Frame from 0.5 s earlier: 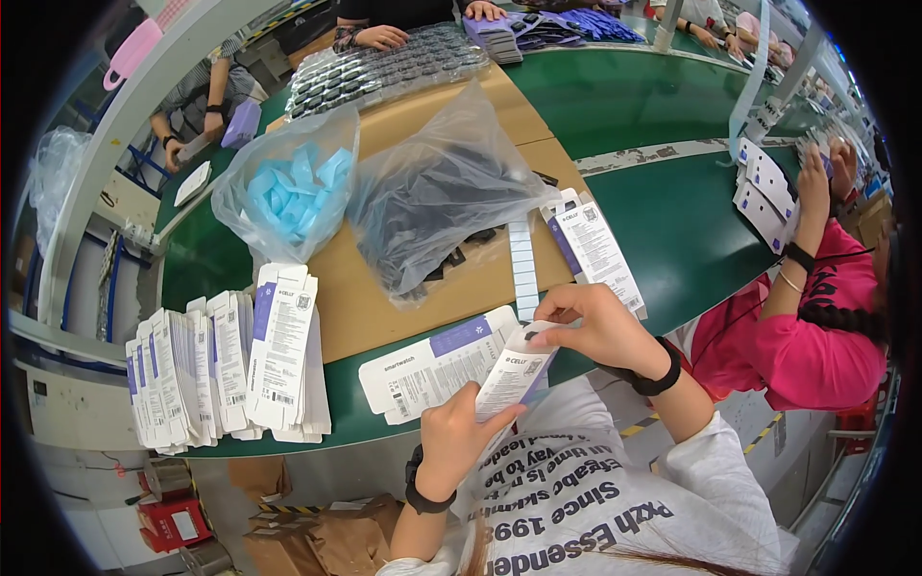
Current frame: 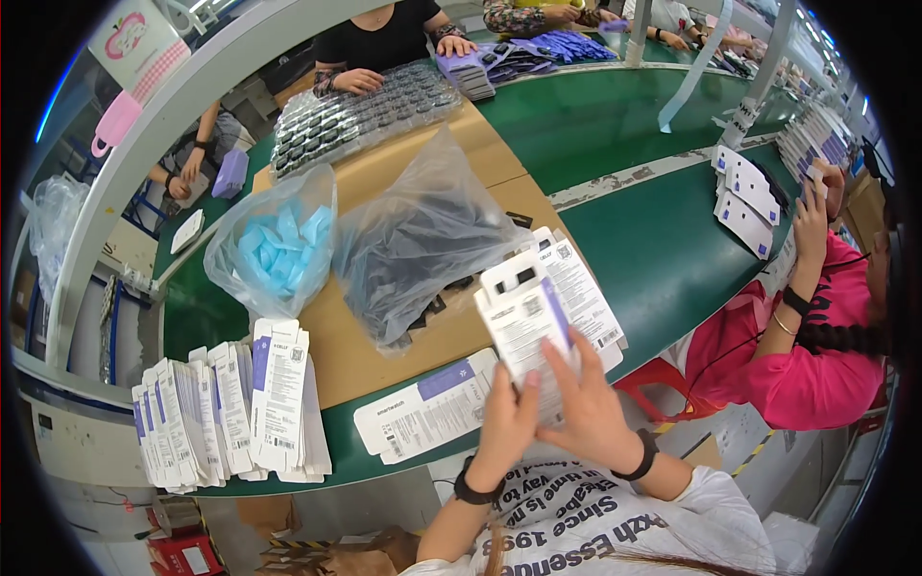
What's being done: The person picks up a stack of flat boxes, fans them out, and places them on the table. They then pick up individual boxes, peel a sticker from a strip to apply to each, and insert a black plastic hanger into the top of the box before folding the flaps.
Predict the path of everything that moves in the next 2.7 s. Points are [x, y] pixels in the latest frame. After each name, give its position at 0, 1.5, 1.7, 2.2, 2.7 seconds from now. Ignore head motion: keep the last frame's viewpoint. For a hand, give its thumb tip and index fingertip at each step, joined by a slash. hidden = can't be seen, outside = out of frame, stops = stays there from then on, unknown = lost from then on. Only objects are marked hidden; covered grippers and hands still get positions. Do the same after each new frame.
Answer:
white and purple flat box: [527, 328] [572, 300] stops
black plastic hanger: hidden hidden [472, 339] [474, 374] [474, 379]
left hand: [533, 375]/[517, 356] [440, 445]/[396, 392] [441, 445]/[395, 405] [446, 449]/[402, 419] [448, 452]/[405, 420]
right hand: [539, 420]/[551, 339] [461, 317]/[459, 303] [478, 352]/[479, 341] [482, 382]/[483, 376] [476, 395]/[461, 368]

